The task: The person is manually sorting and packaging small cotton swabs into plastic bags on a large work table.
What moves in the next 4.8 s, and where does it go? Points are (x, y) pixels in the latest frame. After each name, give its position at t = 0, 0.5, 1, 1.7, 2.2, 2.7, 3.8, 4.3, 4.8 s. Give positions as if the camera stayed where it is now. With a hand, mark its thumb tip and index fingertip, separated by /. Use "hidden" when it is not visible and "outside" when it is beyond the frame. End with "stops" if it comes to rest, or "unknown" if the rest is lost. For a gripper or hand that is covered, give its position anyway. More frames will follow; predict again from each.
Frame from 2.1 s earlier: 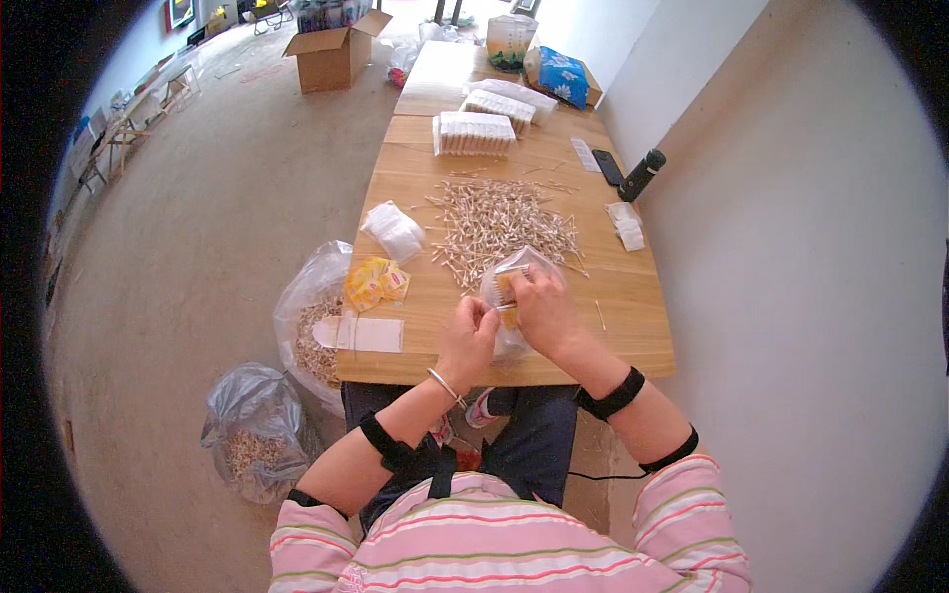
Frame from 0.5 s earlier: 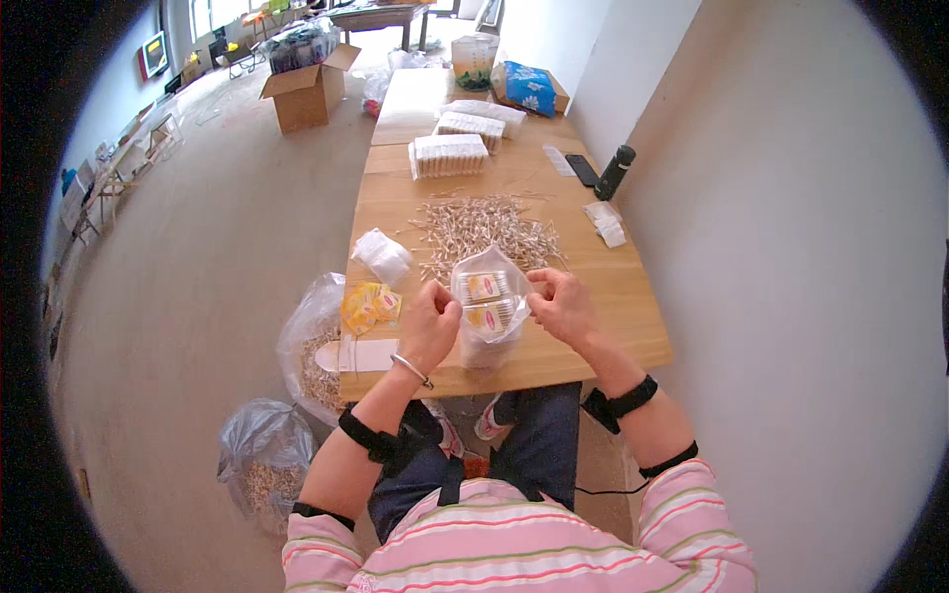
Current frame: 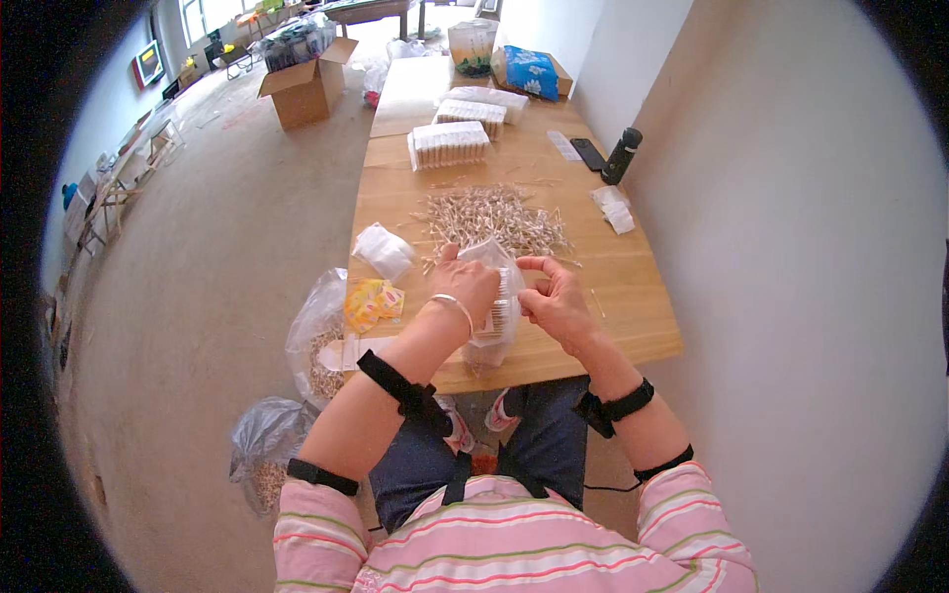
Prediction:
clear plastic bag of cotton swab packs: (492, 307) (488, 309) (484, 308) (465, 313) (468, 312) (457, 319) stops
left hand: (476, 313)/(480, 297) (479, 317)/(485, 288) (469, 313)/(444, 313) (422, 299)/(409, 283) (424, 318)/(418, 307) (412, 304)/(402, 288) (409, 298)/(406, 296) (407, 300)/(402, 293) (430, 299)/(426, 296)
right hand: (520, 295)/(517, 267) (515, 296)/(508, 265) (520, 300)/(528, 272) (521, 272)/(526, 278) (532, 286)/(536, 287) (447, 272)/(436, 247) (422, 297)/(428, 295) (441, 295)/(450, 288) (450, 293)/(452, 292)

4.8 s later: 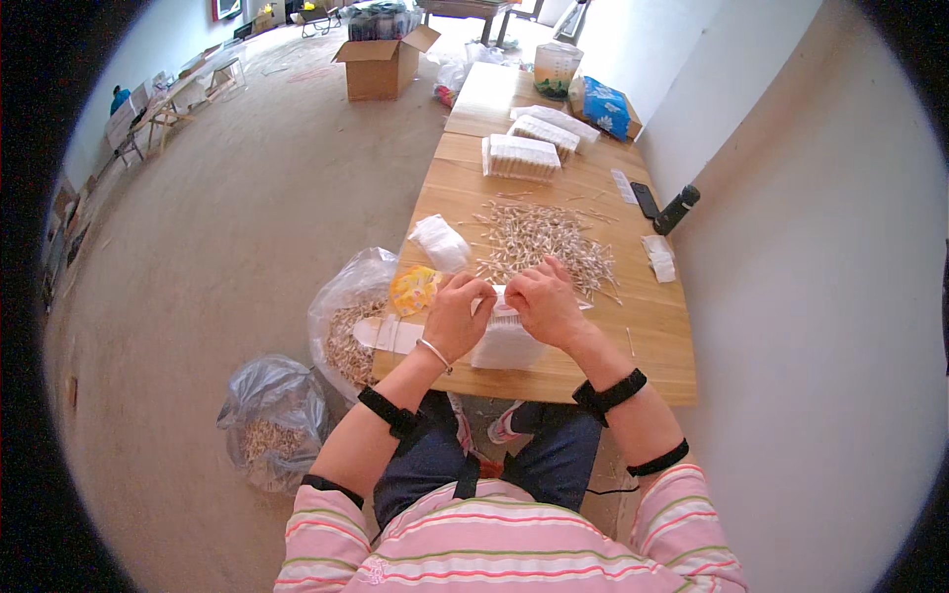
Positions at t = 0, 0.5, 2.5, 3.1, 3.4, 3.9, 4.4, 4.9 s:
clear plastic bag of cotton swab packs: (509, 329) (514, 327) (520, 330) (518, 328) (515, 329) (511, 325) (519, 349) (514, 353)
left hand: (492, 299)/(489, 296) (499, 297)/(496, 289) (511, 298)/(509, 296) (481, 293)/(478, 291) (484, 290)/(480, 288) (446, 280)/(437, 273) (470, 334)/(458, 315) (473, 331)/(471, 321)
right hand: (511, 299)/(512, 299) (536, 298)/(537, 298) (565, 312)/(571, 309) (545, 308)/(548, 305) (529, 303)/(535, 297) (573, 308)/(569, 311) (581, 336)/(578, 330) (569, 341)/(557, 335)

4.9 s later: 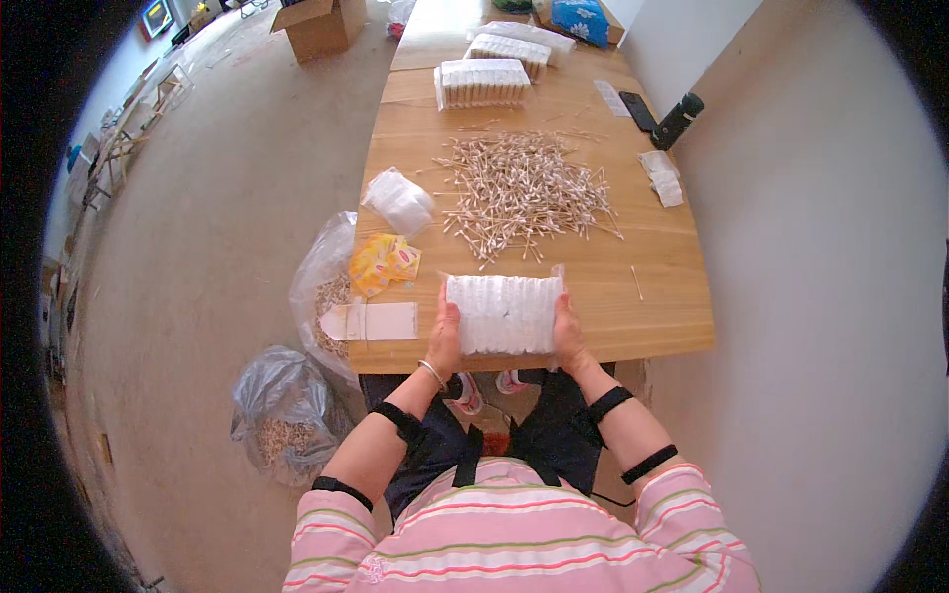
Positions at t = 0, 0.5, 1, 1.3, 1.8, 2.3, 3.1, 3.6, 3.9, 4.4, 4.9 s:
clear plastic bag of cotton swab packs: (503, 314) (508, 312) (523, 323) (524, 319) (518, 316) (520, 321) (507, 315) (504, 316) (499, 318) (504, 313) (518, 300)
left hand: (451, 300)/(449, 283) (451, 271)/(435, 248) (474, 320)/(466, 310) (494, 317)/(482, 292) (530, 303)/(529, 260) (534, 311)/(528, 267) (455, 351)/(428, 306) (447, 319)/(446, 297) (446, 317)/(444, 295) (448, 322)/(441, 305) (494, 310)/(444, 239)
right hand: (564, 293)/(550, 284) (583, 301)/(589, 291) (575, 311)/(595, 301) (551, 310)/(574, 298) (535, 297)/(561, 265) (535, 301)/(553, 267) (567, 287)/(564, 279) (569, 284)/(540, 272) (569, 290)/(536, 282) (559, 293)/(552, 307) (535, 283)/(540, 282)

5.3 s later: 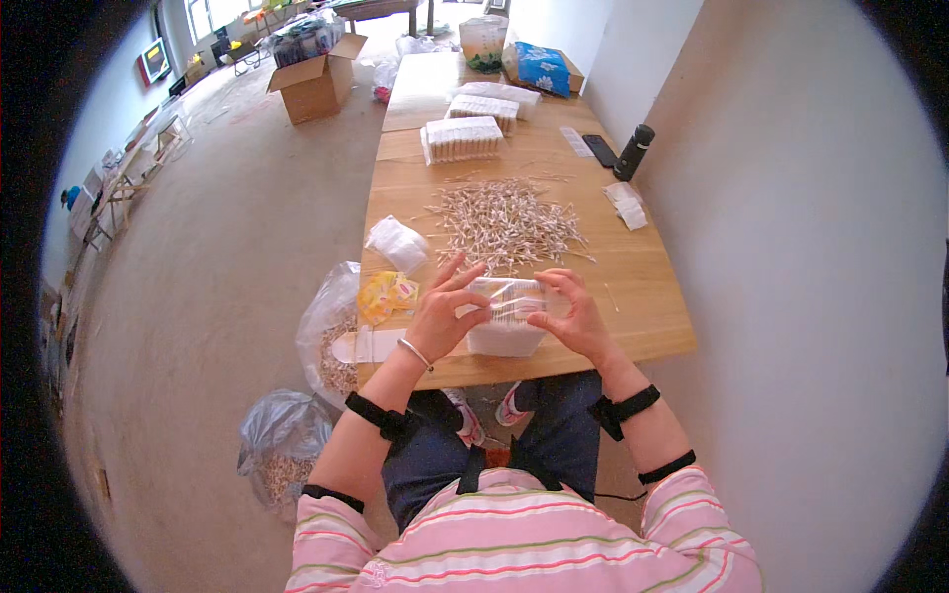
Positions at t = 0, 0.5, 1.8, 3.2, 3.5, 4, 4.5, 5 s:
clear plastic bag of cotton swab packs: (506, 314) (510, 313) (509, 315) (508, 313) (495, 309) (479, 341) (483, 349) (485, 348)
left hand: (485, 315)/(488, 293) (495, 296)/(491, 288) (520, 296)/(507, 287) (476, 286)/(469, 272) (416, 318)/(416, 300) (412, 330)/(433, 326) (429, 340)/(424, 327) (435, 337)/(432, 324)
right hand: (530, 312)/(537, 281) (538, 295)/(546, 288) (539, 281)/(546, 280) (532, 288)/(531, 284) (565, 276)/(554, 279) (531, 325)/(524, 325) (536, 315)/(529, 305) (526, 319)/(527, 304)

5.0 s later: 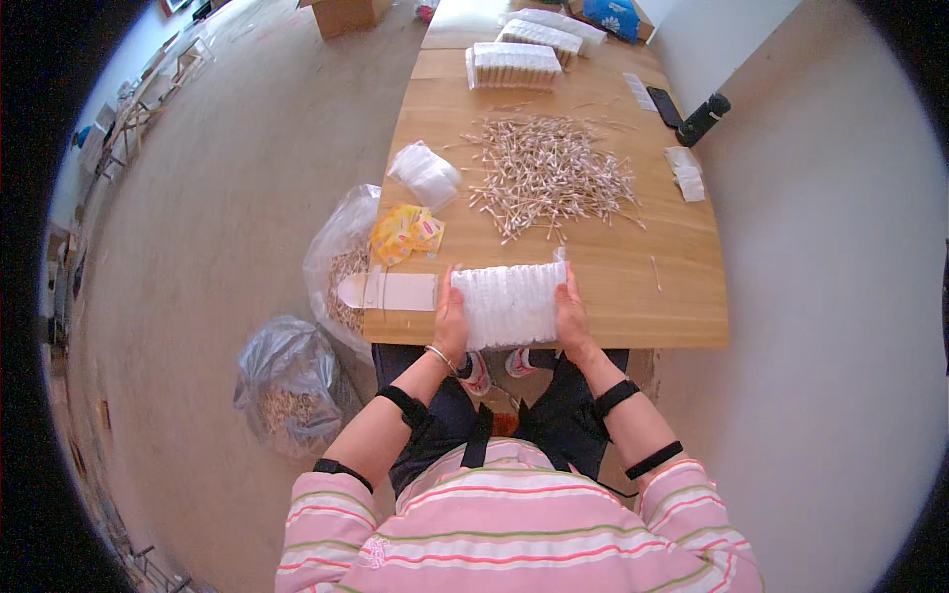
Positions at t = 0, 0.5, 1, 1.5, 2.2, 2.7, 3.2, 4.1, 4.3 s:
clear plastic bag of cotton swab packs: (509, 305) (513, 264) (518, 303) (516, 295) (523, 291) (525, 295) (524, 292) (523, 295) (524, 300)
left hand: (455, 287)/(452, 269) (427, 249)/(450, 239) (484, 321)/(453, 287) (470, 294)/(453, 271) (482, 312)/(465, 269) (475, 312)/(465, 281) (475, 296)/(463, 261) (532, 277)/(531, 234) (531, 275)/(525, 233)
right hand: (560, 281)/(562, 263) (614, 249)/(594, 244) (581, 286)/(577, 274) (574, 255)/(580, 245) (507, 342)/(514, 293) (521, 314)/(549, 262) (580, 275)/(608, 252) (535, 280)/(555, 244) (541, 281)/(562, 244)

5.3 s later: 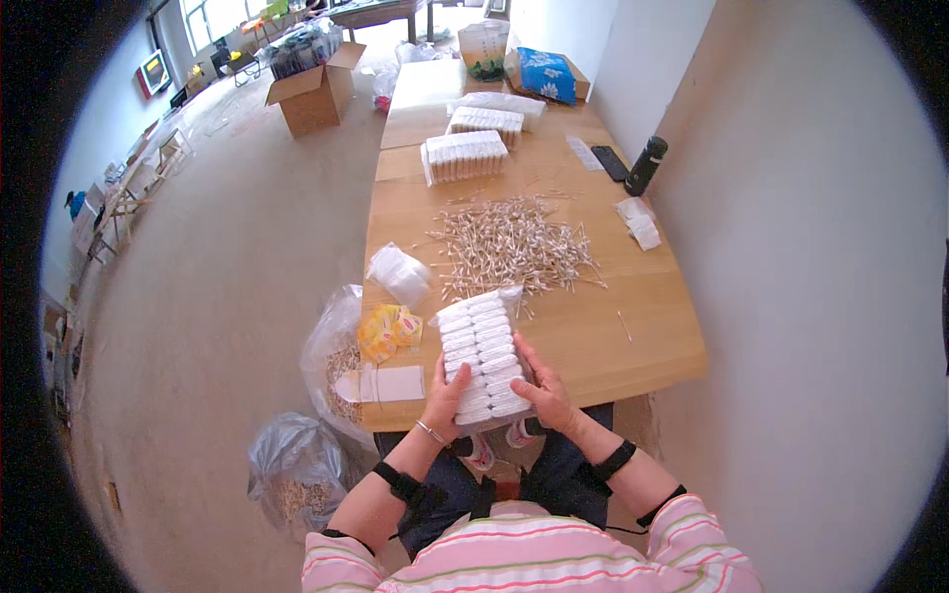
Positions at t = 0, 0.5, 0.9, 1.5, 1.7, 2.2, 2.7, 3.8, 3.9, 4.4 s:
clear plastic bag of cotton swab packs: (480, 357) (466, 253) (476, 139) (473, 129) stops
pile of loose cotton swabs: (510, 248) (510, 248) (510, 248) (510, 248) (510, 248) (507, 270) (503, 268) (531, 275) (531, 276) (523, 281)
left hand: (470, 364)/(461, 347) (444, 261)/(443, 254) (451, 149)/(445, 145) (464, 313)/(456, 277) (468, 340)/(455, 304) (474, 351)/(460, 316) (474, 338)/(460, 303) stops
right hand: (515, 378)/(515, 336) (566, 342)/(584, 325) (557, 359)/(573, 338) (570, 293)/(580, 276) (570, 207)/(574, 194) (536, 189)/(547, 177) (499, 227)/(491, 227) (443, 260)/(435, 243) (444, 269)/(435, 252) (531, 221)/(529, 212)

